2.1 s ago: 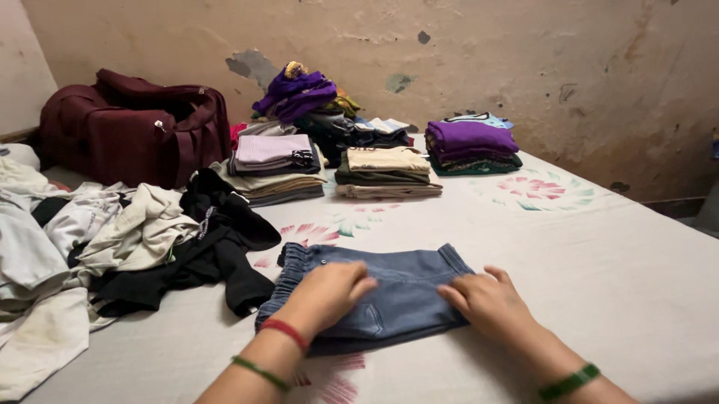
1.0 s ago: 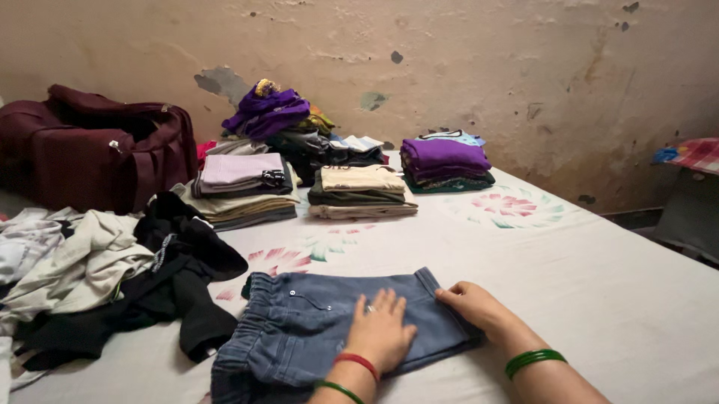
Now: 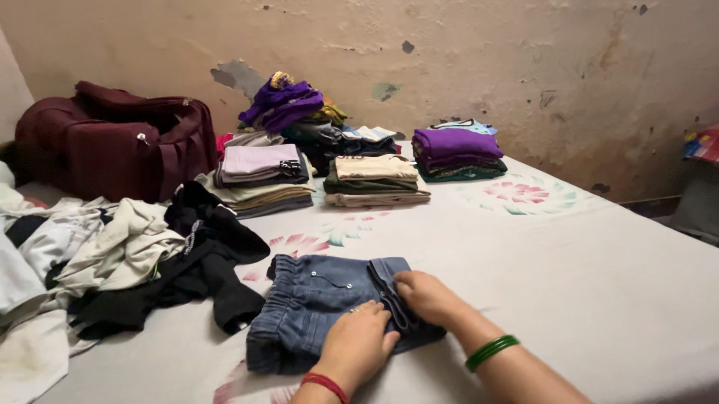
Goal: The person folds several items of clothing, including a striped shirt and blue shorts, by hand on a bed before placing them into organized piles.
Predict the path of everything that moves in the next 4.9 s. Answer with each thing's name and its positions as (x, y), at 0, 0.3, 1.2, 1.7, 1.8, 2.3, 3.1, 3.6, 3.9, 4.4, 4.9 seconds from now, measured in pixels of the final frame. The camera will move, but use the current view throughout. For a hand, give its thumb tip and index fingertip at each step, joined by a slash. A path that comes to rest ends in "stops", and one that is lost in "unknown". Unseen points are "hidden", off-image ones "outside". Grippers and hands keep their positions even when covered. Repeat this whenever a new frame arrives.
blue denim shorts: (337, 312) (348, 300) (353, 302) (361, 282) (375, 261) (409, 230) (322, 262) (306, 271) stops
left hand: (398, 336)/(387, 310) (338, 319)/(331, 299) (283, 317)/(265, 301) (302, 280)/(303, 243) (314, 255)/(315, 224) (362, 202)/(351, 187) (263, 272)/(236, 270) (384, 270)/(368, 243) (355, 248)/(349, 245) (356, 241)/(351, 236) (363, 268)/(369, 243)
right hand: (401, 285)/(396, 278) (404, 293)/(401, 285) (401, 265)/(413, 276) (405, 258)/(403, 253) (418, 243)/(416, 236) (446, 235)/(450, 234) (322, 312)/(316, 320) (403, 274)/(416, 269) (389, 274)/(394, 267) (351, 270)/(344, 267) (381, 250)/(379, 255)

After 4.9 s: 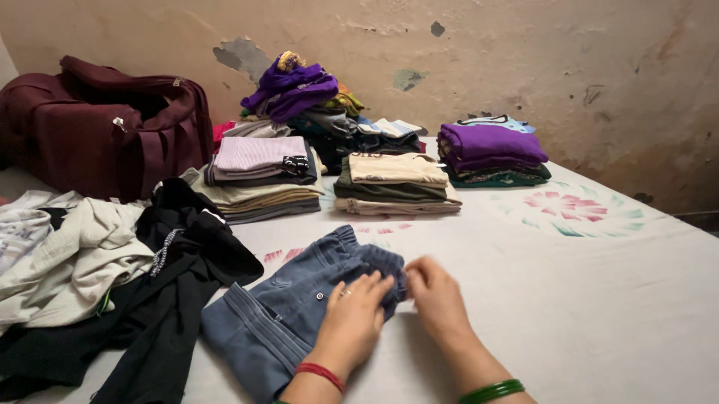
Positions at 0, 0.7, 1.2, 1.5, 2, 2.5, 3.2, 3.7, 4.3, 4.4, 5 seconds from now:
blue denim shorts: (301, 305) (318, 312) (318, 315) (312, 319) (320, 310) (312, 306) (381, 142) (390, 160) (399, 167) stops
left hand: (378, 305)/(387, 272) (308, 326)/(279, 292) (280, 342)/(251, 311) (257, 360)/(232, 334) (262, 339)/(240, 321) (279, 350)/(252, 309) (337, 158)/(334, 122) (345, 171)/(345, 155) (341, 216)/(327, 212) (351, 236)/(330, 219) (354, 347)/(356, 300)
right hand: (401, 280)/(397, 286) (391, 290)/(391, 277) (398, 274)/(416, 260) (405, 260)/(408, 266) (407, 248)/(408, 268) (398, 255)/(397, 274) (454, 145)/(453, 146) (442, 164)/(447, 166) (439, 217)/(445, 224) (429, 228)/(446, 228) (414, 352)/(428, 306)

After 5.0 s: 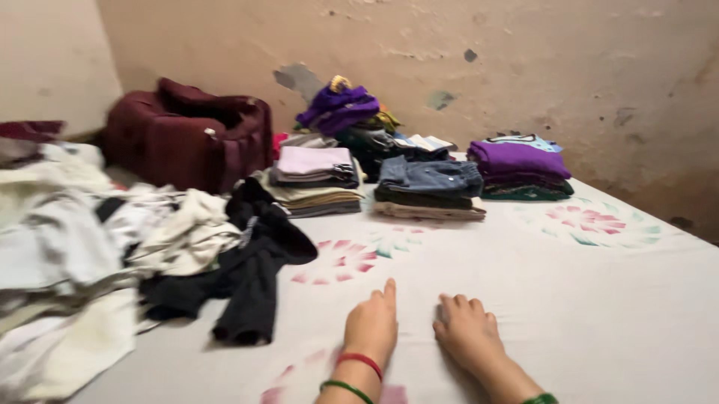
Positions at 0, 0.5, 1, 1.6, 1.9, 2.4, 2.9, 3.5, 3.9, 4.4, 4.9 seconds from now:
light grey garment: (58, 241) (58, 241) (58, 241) (44, 247) (77, 253) (160, 298) (200, 315) (306, 325) (289, 338) (327, 341) (419, 234)
left hand: (384, 318)/(387, 281) (328, 342)/(327, 325) (237, 322)/(237, 309) (140, 290)/(118, 261) (189, 268)/(190, 253) (307, 304)/(315, 293) (296, 272)/(299, 259) (268, 283)/(274, 282) (292, 318)/(274, 298) (326, 324)/(337, 309) (338, 245)/(361, 218)
right hand: (434, 327)/(448, 292) (347, 350)/(338, 334) (300, 349)/(294, 332) (287, 319)/(297, 312) (289, 316)/(296, 307) (308, 326)/(307, 315) (397, 269)/(387, 268) (403, 289)/(414, 281) (340, 342)/(325, 306) (378, 303)/(366, 301) (469, 267)/(463, 237)

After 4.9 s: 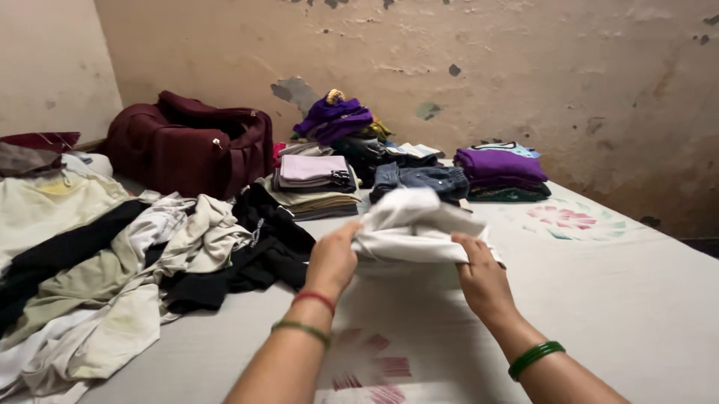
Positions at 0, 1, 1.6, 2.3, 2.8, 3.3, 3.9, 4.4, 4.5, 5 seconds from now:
light grey garment: (416, 230) (412, 288) (414, 289) (429, 284) (409, 285) (404, 290) (404, 261) (396, 260) (391, 265) (404, 270)
left hand: (342, 243)/(362, 219) (390, 307)/(385, 298) (375, 325)/(365, 323) (372, 317)/(360, 302) (313, 307)/(310, 293) (345, 305)/(334, 303) (358, 214)/(356, 208) (347, 255)/(355, 241) (343, 249)/(348, 237) (373, 256)/(378, 241)
right hand: (461, 259)/(456, 233) (404, 346)/(401, 309) (441, 239)/(454, 227) (404, 302)/(394, 290) (391, 330)/(382, 298) (383, 340)/(372, 277) (396, 241)/(396, 221) (412, 236)/(406, 224) (393, 260)/(391, 235) (418, 227)/(411, 223)

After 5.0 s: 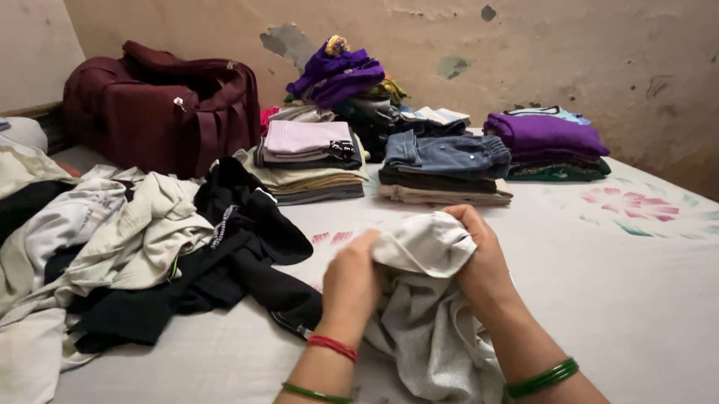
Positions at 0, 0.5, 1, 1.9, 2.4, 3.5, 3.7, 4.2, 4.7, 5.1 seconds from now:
light grey garment: (429, 303) (428, 302) (432, 300) (420, 297) (415, 291) (403, 294) (404, 296) (385, 284) (391, 304) (408, 280)
left hand: (379, 263)/(386, 243) (391, 256)/(380, 238) (408, 272)/(422, 261) (368, 225)/(400, 240) (364, 225)/(390, 233) (392, 225)/(396, 232) (392, 224)/(394, 234) (292, 201)/(300, 206) (369, 237)/(371, 222) (421, 271)/(398, 195)
right hand: (446, 227)/(435, 220) (441, 232)/(425, 224) (441, 237)/(430, 231) (411, 254)/(395, 249) (426, 244)/(404, 240) (448, 215)/(444, 205) (433, 243)/(431, 234) (434, 238)/(432, 250) (420, 289)/(431, 289) (461, 214)/(454, 215)

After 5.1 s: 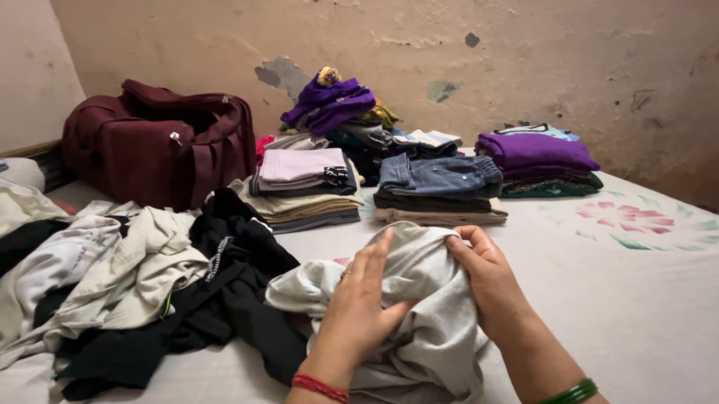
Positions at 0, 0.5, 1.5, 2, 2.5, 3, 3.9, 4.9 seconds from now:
light grey garment: (404, 309) (375, 309) (386, 310) (385, 317) (379, 312) (396, 307) (389, 300) (395, 308)
left hand: (417, 299)/(390, 224) (288, 243)/(292, 250) (360, 265)/(355, 264) (381, 271)/(356, 256) (342, 272)/(351, 248) (397, 297)/(389, 268) (365, 251)/(375, 252) (392, 267)/(398, 255)
right hand: (454, 238)/(448, 239) (426, 296)/(416, 284) (442, 247)/(433, 245) (431, 286)/(414, 269) (394, 295)/(403, 280) (430, 270)/(408, 241) (421, 258)/(418, 256) (454, 242)/(437, 226)

